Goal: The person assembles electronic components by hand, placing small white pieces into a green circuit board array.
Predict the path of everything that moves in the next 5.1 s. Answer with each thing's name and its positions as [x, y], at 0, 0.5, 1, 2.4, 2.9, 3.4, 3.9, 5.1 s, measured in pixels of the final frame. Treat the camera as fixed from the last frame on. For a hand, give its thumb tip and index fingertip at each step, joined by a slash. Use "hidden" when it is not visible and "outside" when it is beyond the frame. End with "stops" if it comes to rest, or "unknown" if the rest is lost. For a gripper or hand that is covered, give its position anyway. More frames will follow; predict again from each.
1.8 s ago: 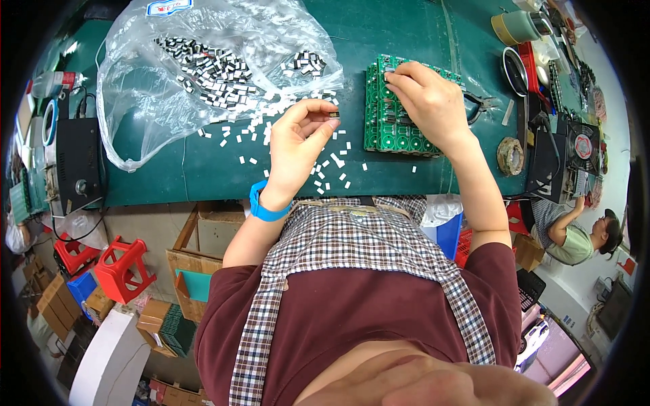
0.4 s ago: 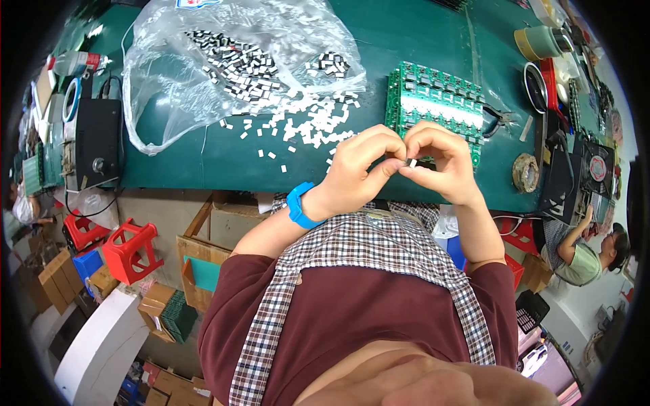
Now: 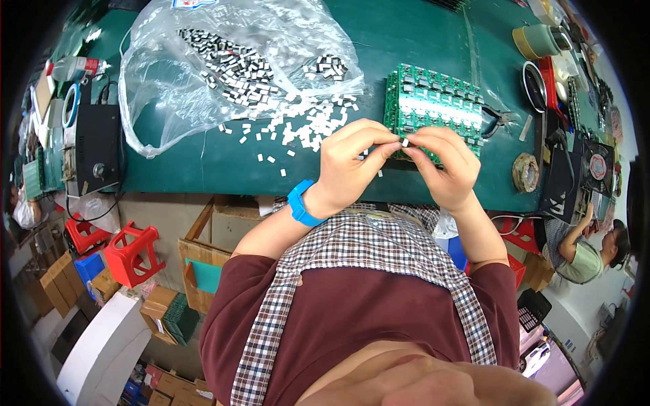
small black and white pad: [403, 142] [420, 88] hidden hidden hidden hidden hidden hidden
small black and white pad: hidden hidden hidden [392, 132] [405, 136] [408, 150] [421, 164] [439, 94]
left hand: [394, 146]/[393, 140] [317, 82]/[324, 57] [327, 90]/[327, 75] [392, 144]/[394, 119] [398, 152]/[403, 126] [402, 153]/[404, 134] [412, 168]/[409, 162] [307, 96]/[307, 77]
right hand: [408, 147]/[413, 136] [428, 96]/[428, 87] unknown

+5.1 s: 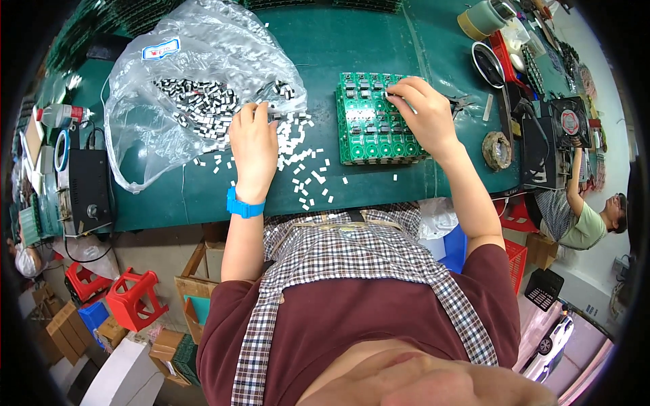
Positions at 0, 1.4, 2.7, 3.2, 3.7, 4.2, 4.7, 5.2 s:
clear plastic bag of small pads: [201, 95] [202, 73] [217, 67] [208, 101] stops
small black and white pad: hidden hidden hidden [242, 81] [337, 159] [358, 169] [370, 192] [354, 178]
left hand: [269, 121]/[265, 104] [211, 50]/[219, 45] [243, 85]/[240, 79] [241, 86]/[240, 75] [330, 155]/[326, 150] [346, 176]/[346, 168] [359, 190]/[357, 184] [346, 179]/[348, 168]
right hand: [394, 97]/[394, 90] [389, 97]/[387, 86] [302, 64]/[300, 51] [345, 106]/[333, 83] [344, 164]/[338, 149] [358, 174]/[360, 162] [360, 195]/[364, 183] [355, 185]/[360, 171]

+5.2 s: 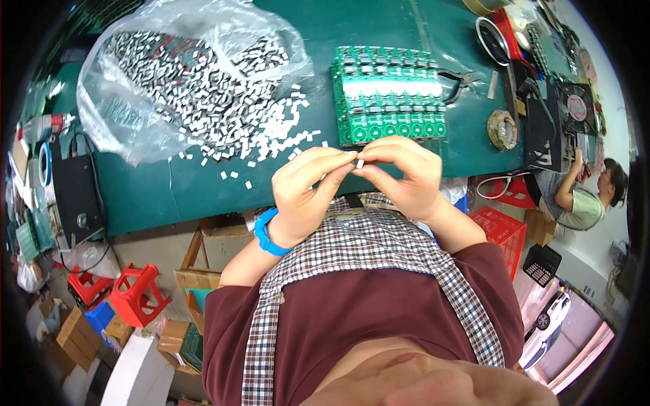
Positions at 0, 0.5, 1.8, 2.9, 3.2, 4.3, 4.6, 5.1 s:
small black and white pad: [359, 163] [424, 81] hidden hidden hidden hidden hidden hidden
small black and white pad: hidden hidden [309, 145] [365, 180] [362, 171] [381, 127] [412, 68] [408, 68]
left hand: [349, 164]/[352, 153] [287, 152]/[278, 140] [303, 154]/[297, 136] [359, 179]/[352, 177] [352, 170]/[354, 162] [354, 139]/[349, 133] [333, 155]/[333, 145] [339, 166]/[348, 151]
right hand: [359, 171]/[364, 156] [427, 87]/[426, 77] [391, 101]/[389, 86] [356, 185]/[361, 168] [363, 172]/[371, 160] [382, 134]/[381, 121] [418, 73]/[418, 64] [416, 72]/[415, 65]

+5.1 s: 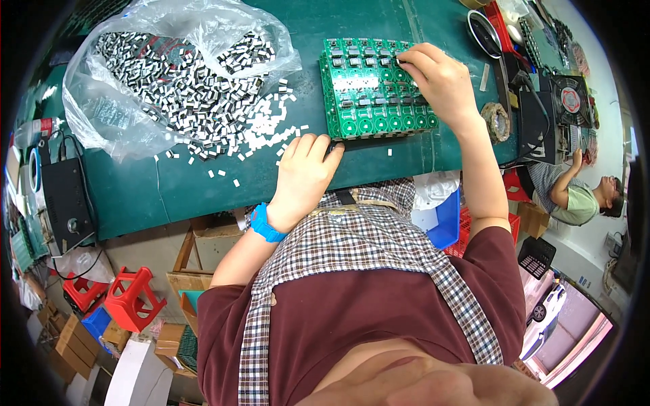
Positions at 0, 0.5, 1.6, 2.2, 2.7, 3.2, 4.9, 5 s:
small black and white pad: [333, 146] [323, 146] [321, 140] [321, 140] [331, 139] [351, 150] [358, 163] [357, 162]
left hand: [329, 162]/[337, 147] [319, 152]/[318, 143] [318, 147]/[316, 135] [318, 146]/[317, 135] [325, 146]/[325, 132] [344, 155]/[347, 140] [352, 167]/[351, 135] [352, 166]/[350, 136]
right hand: [406, 65]/[405, 58] [406, 65]/[405, 58] [407, 66]/[407, 59] [407, 68]/[405, 60] [387, 103]/[386, 82] [357, 156]/[359, 139] [363, 163]/[364, 159] [362, 163]/[363, 158]

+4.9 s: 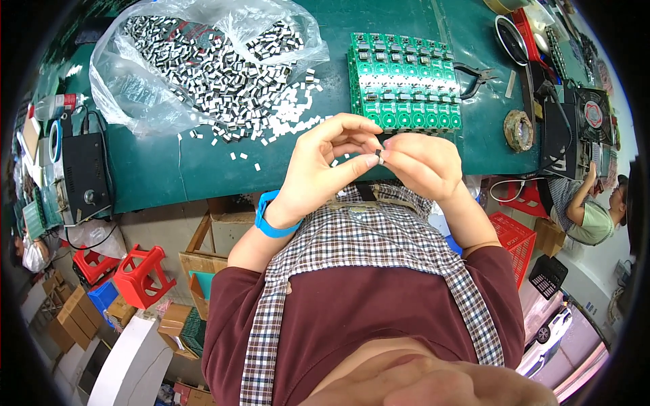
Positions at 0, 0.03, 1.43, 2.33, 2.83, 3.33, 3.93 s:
small black and white pad: [380, 155] [379, 154] [382, 154] [387, 149] [390, 131] [438, 62] [435, 61]
left hand: [374, 159]/[375, 127] [374, 158]/[374, 128] [373, 154]/[373, 152] [379, 155]/[376, 148] [372, 138]/[370, 136] [311, 89]/[312, 78] [311, 87]/[313, 80]
right hand: [385, 157]/[386, 152] [384, 157]/[385, 151] [379, 161]/[384, 146] [385, 157]/[389, 143] [390, 141]/[396, 128] [443, 66]/[442, 58] [442, 67]/[441, 59]

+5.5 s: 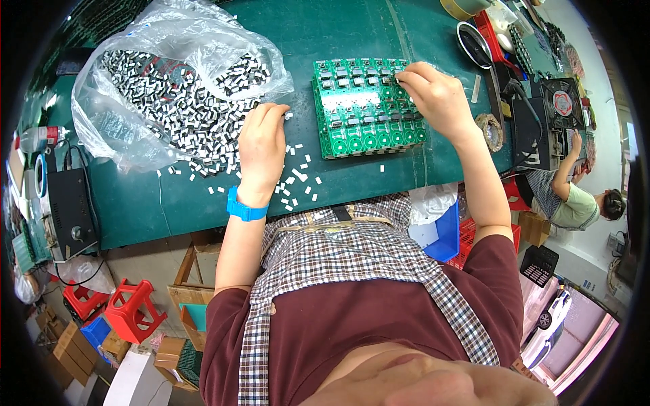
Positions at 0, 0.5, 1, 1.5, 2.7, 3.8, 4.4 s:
small black and white pad: [288, 115] [288, 115] [287, 114] [326, 144] [349, 170] [362, 189] [362, 172]
left hand: [280, 118]/[285, 108] [279, 118]/[285, 109] [279, 117]/[285, 107] [319, 151]/[317, 134] [342, 172]/[343, 147] [358, 188]/[349, 183] [351, 175]/[351, 169]
right hand: [409, 84]/[404, 75] [408, 85]/[403, 76] [407, 86]/[401, 78] [369, 152]/[366, 123] [357, 170]/[358, 166] [354, 201]/[358, 182] [364, 176]/[370, 164]

